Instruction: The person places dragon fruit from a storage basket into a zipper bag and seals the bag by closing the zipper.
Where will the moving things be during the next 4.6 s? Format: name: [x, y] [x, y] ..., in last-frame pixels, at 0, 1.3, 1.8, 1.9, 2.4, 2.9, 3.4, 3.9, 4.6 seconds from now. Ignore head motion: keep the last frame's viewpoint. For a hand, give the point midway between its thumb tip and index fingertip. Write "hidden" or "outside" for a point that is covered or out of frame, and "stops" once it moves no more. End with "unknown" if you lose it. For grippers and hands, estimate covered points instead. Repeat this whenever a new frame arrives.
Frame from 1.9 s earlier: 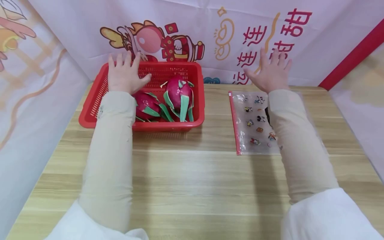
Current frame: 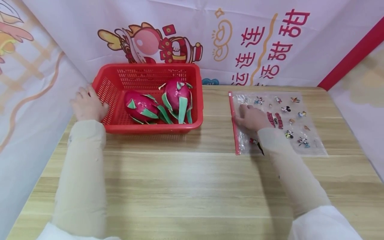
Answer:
clear cartoon-print zipper bag: [277, 123] [276, 121] [276, 118] [275, 118] [275, 117] [275, 116] [276, 116] [277, 114] [275, 111]
right hand: [233, 111] [232, 114] [233, 115] [233, 115] [234, 116] [233, 117] [234, 118] [242, 109] [241, 110]

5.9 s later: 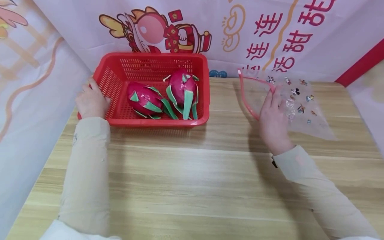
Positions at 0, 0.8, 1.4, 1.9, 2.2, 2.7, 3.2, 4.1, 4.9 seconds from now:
left hand: [96, 87] [97, 88] [96, 88] [93, 83] [97, 74] [150, 65] [181, 85] [183, 92] [181, 86]
right hand: [268, 100] [266, 104] [264, 102] [264, 101] [263, 101] [261, 102] [260, 103] unknown

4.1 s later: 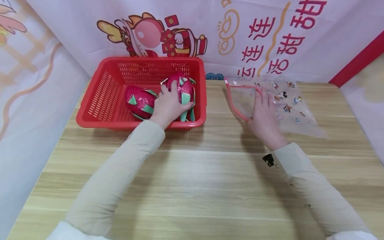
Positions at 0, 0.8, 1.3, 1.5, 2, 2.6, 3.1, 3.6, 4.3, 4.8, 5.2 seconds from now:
clear cartoon-print zipper bag: hidden [275, 107] [275, 106] [275, 107] [274, 106] [275, 105] [275, 105] [276, 105] [276, 101] stops
pink dragon fruit with green leaves: [180, 91] [179, 91] [179, 90] [177, 90] [176, 89] [174, 86] [177, 77] [190, 73] [217, 72] [234, 84] [237, 92]
left hand: [181, 94] [178, 89] [178, 90] [178, 85] [173, 84] [171, 87] [172, 78] [181, 74] [205, 74] [223, 85] [226, 92]

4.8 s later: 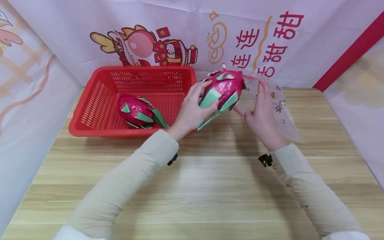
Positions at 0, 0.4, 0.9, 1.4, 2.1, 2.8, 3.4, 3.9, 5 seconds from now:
clear cartoon-print zipper bag: [265, 105] [265, 105] [265, 106] [264, 106] [260, 107] [253, 101] [255, 104] [257, 107] [257, 109]
pink dragon fruit with green leaves: [223, 91] [226, 98] [228, 100] [225, 99] [222, 94] [220, 94] [221, 94] [220, 93] [223, 94]
right hand: [251, 96] [249, 95] [244, 98] [238, 101] [233, 103] [226, 107] [228, 103] [230, 103] [230, 107]

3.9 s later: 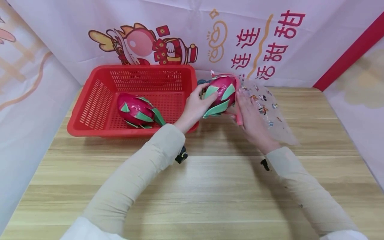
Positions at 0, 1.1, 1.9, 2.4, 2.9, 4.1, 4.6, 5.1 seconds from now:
pink dragon fruit with green leaves: [221, 93] [224, 94] [225, 97] [226, 97] [226, 97] [227, 99] [229, 103] [230, 104]
left hand: [210, 88] [213, 88] [215, 90] [214, 89] [212, 90] [215, 92] [217, 97] [220, 93]
right hand: [230, 103] [231, 107] [234, 108] [229, 111] [230, 109] [233, 118] [235, 116] [243, 112]

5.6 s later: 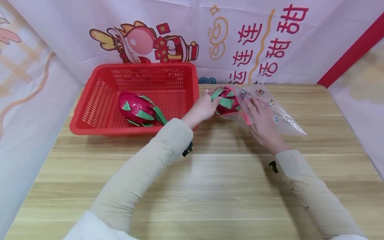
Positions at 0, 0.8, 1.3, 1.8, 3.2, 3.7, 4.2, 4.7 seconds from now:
pink dragon fruit with green leaves: [230, 101] [236, 101] [239, 98] [240, 97] stops
left hand: [212, 94] [214, 99] [217, 94] [219, 91] [172, 82] [142, 91] [137, 104] [140, 102]
right hand: [243, 108] [240, 111] [239, 112] [234, 114] stops

